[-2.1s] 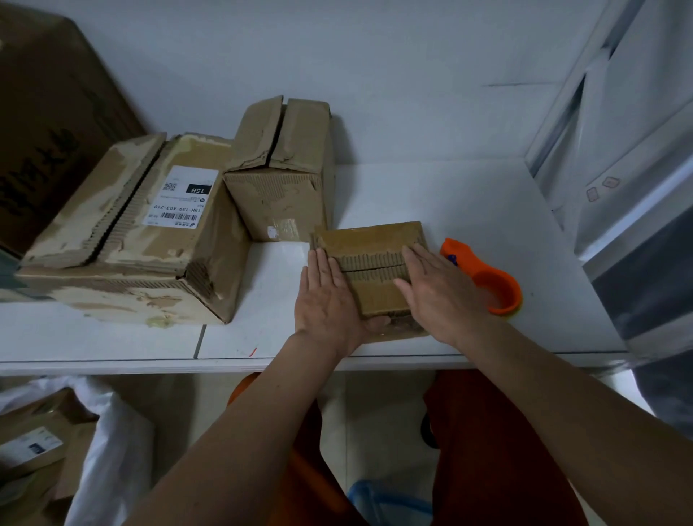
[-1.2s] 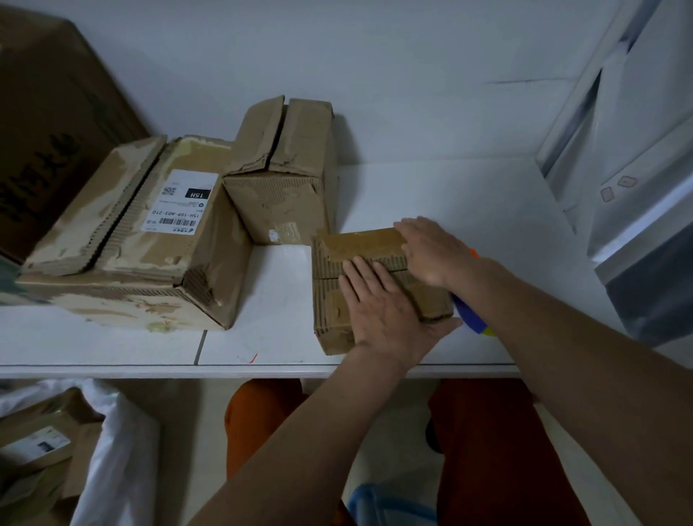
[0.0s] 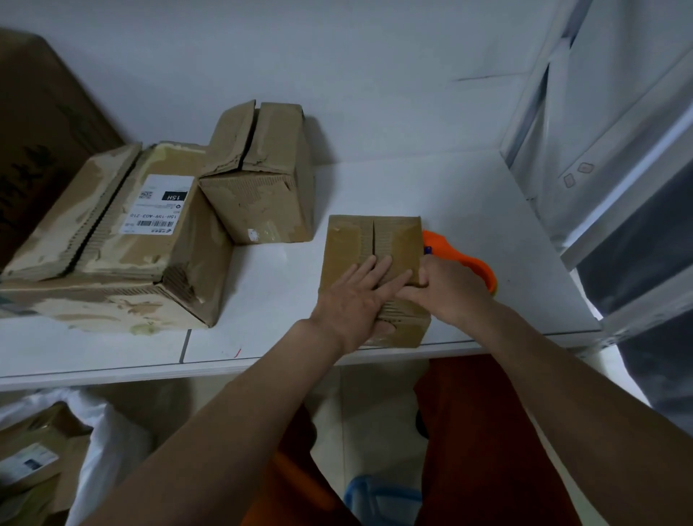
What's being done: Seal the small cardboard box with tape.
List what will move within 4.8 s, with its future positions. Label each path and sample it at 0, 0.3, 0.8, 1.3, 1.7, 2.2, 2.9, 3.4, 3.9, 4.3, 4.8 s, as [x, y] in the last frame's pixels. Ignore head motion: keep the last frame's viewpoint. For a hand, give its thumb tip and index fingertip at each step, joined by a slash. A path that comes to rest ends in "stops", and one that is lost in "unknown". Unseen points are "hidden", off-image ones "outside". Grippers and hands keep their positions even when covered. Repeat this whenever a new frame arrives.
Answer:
orange and blue tape dispenser: [461, 264] [461, 264] [461, 264] [459, 268] [465, 252] [440, 268] [429, 325] [411, 320] [373, 321] [365, 323] [382, 321]
left hand: [396, 320]/[409, 262] [393, 316]/[377, 243] [360, 312]/[369, 254] [424, 337]/[408, 268] [429, 334]/[412, 270] [373, 253]/[383, 216] [363, 299]/[376, 285] [336, 260]/[366, 291] [312, 285]/[327, 289] [299, 308]/[315, 300] [297, 292]/[299, 299]
right hand: [393, 287]/[416, 284] [378, 302]/[402, 282] [374, 315]/[388, 285] [432, 290]/[457, 277] [460, 275]/[468, 287] [471, 292]/[456, 288] [453, 339]/[418, 318] [440, 338]/[405, 307] [398, 325]/[382, 308] [379, 316]/[376, 314] [385, 314]/[399, 313]

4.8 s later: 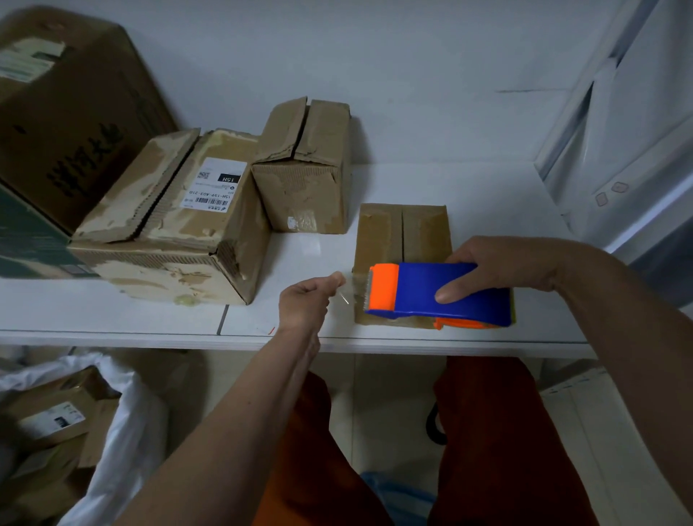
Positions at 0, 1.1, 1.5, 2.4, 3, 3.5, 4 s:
orange and blue tape dispenser: [439, 294] [437, 284] [436, 284] [436, 283] [448, 285] [482, 280] [483, 281]
left hand: [341, 273]/[342, 281] [332, 287]/[335, 303] [363, 282]/[362, 272] [369, 279]/[371, 272] [368, 279]/[371, 270] [370, 283]/[377, 266] [387, 324]/[393, 269]
right hand: [434, 294]/[441, 299] [413, 284]/[443, 293] [413, 285]/[441, 295] [406, 282]/[435, 287] [426, 290]/[457, 289] [452, 284]/[488, 287] [456, 286]/[487, 288]

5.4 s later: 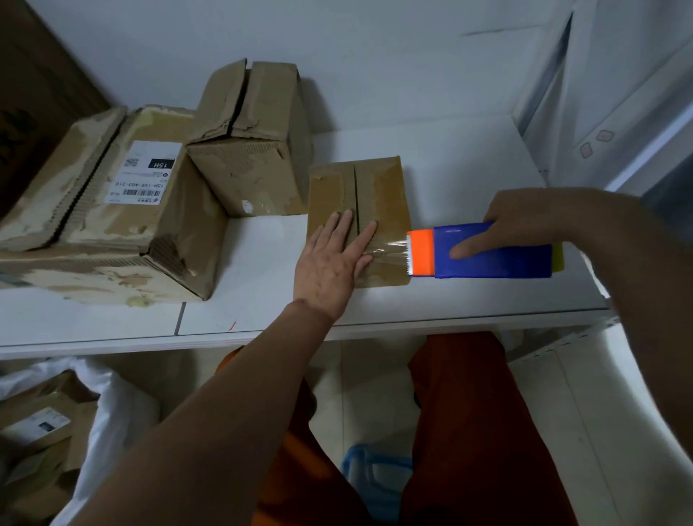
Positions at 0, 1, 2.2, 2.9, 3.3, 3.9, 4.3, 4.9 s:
orange and blue tape dispenser: [483, 252] [488, 253] [506, 257] [492, 238] [475, 248] [465, 257] stops
left hand: [369, 255]/[371, 220] [402, 251]/[389, 220] [396, 255]/[386, 221] [398, 255]/[387, 219] [399, 258]/[390, 217] [378, 283]/[366, 244] [369, 286]/[364, 240] [375, 288]/[365, 243]
right hand: [451, 253]/[503, 255] [454, 254]/[499, 253] [463, 257]/[505, 231] [471, 235]/[500, 237] [458, 257]/[472, 266] [384, 267]/[406, 231] [386, 251]/[383, 215] [400, 239]/[390, 207]

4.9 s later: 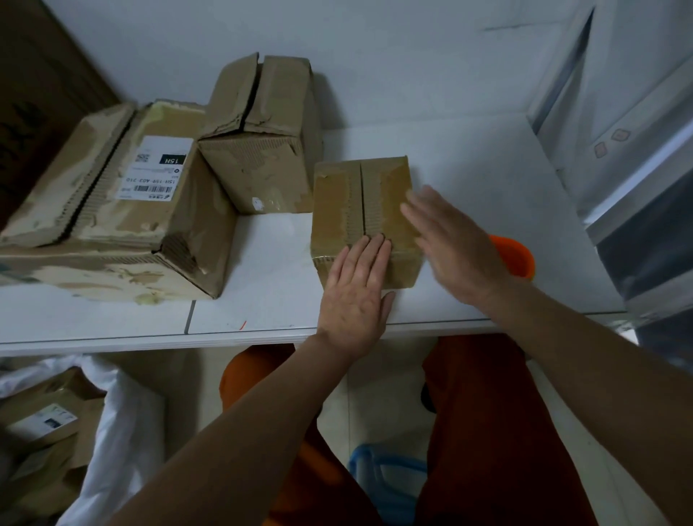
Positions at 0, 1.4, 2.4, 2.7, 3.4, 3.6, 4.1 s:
small brown cardboard box: [364, 223] [361, 220] [347, 249] [340, 254] [342, 265] [349, 268] [348, 260]
left hand: [390, 289]/[380, 242] [330, 249]/[303, 243] [411, 301]/[370, 247] [393, 290]/[362, 244] [335, 298]/[363, 245] [331, 294]/[369, 259] [399, 316]/[365, 248]
right hand: [418, 238]/[408, 206] [381, 253]/[373, 228] [392, 223]/[395, 201] [382, 220]/[383, 191] [384, 250]/[404, 260] [377, 240]/[381, 200] [382, 249]/[405, 221]

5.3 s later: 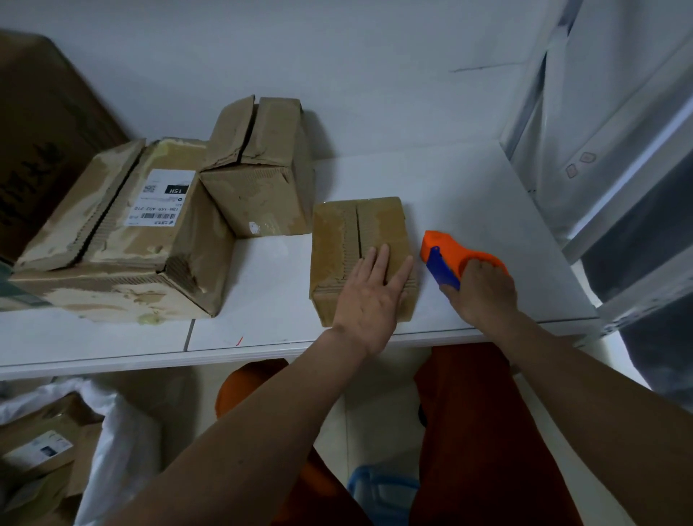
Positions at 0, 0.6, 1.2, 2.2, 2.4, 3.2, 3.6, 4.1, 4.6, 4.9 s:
orange and blue tape dispenser: [460, 262] [468, 251] [446, 276] [416, 316] [409, 316] [384, 314] [379, 294] [373, 288] [373, 285] [378, 284]
left hand: [404, 284]/[409, 247] [420, 285]/[397, 236] [382, 239]/[398, 229] [352, 272]/[370, 270] [352, 272]/[361, 274] [302, 280]/[309, 285] [293, 278]/[301, 276] [301, 281]/[305, 280] [310, 282]/[310, 272] [322, 294]/[323, 280]
right hand: [441, 283]/[472, 271] [467, 282]/[463, 284] [482, 306]/[461, 294] [439, 322]/[426, 321] [412, 308]/[422, 322] [372, 303]/[402, 311] [357, 284]/[392, 293] [351, 278]/[391, 282] [354, 278]/[394, 280] [357, 282]/[392, 284]

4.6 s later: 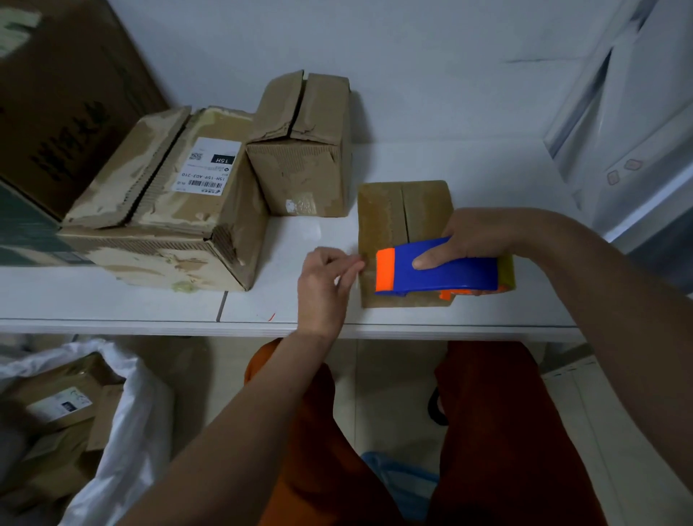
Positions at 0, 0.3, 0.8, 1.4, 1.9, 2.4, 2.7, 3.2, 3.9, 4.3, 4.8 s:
small brown cardboard box: [406, 242] [406, 242] [410, 240] [411, 238] [414, 231] [409, 232] [408, 229] [403, 227] [398, 228] stops
orange and blue tape dispenser: [443, 269] [445, 268] [450, 271] [477, 268] [480, 267] [503, 261] [514, 252] [511, 252] [523, 254] [524, 254] [532, 259]
left hand: [355, 263]/[355, 254] [364, 277]/[366, 263] [376, 274]/[375, 259] [373, 282]/[375, 260] [403, 263]/[398, 229] [400, 261]/[394, 231] [398, 260]/[393, 231] [424, 255]/[421, 234] [408, 258]/[415, 227] [440, 254]/[437, 220] [434, 258]/[429, 227]
right hand: [410, 262]/[448, 268] [412, 267]/[443, 272] [415, 265]/[452, 275] [444, 266]/[478, 268] [451, 266]/[481, 267] [473, 252]/[513, 262] [478, 243]/[527, 248] [475, 243]/[526, 249] [489, 248]/[537, 252] [491, 246]/[539, 253] [505, 254]/[553, 260]

